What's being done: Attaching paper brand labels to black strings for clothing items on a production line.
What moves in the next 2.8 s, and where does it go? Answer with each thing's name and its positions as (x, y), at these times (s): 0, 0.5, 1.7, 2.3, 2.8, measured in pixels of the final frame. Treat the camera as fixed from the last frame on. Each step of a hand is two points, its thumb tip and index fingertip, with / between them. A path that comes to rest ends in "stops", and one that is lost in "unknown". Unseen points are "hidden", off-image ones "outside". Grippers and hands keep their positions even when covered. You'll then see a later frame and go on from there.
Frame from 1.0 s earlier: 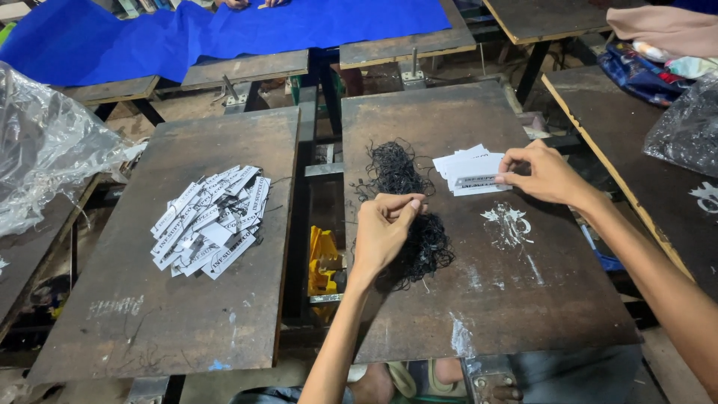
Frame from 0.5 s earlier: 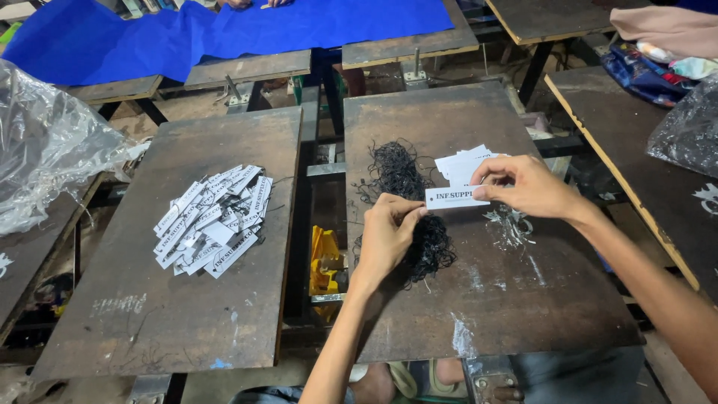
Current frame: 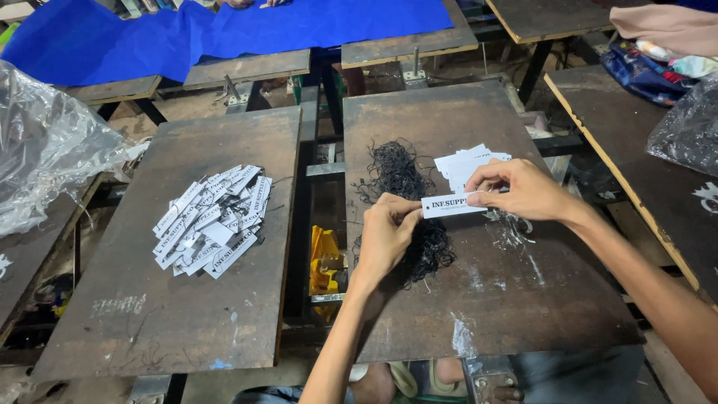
right hand: (469, 203)/(471, 200) (469, 203)/(469, 195) (456, 194)/(453, 195) (450, 200)/(448, 207) (450, 206)/(445, 201)

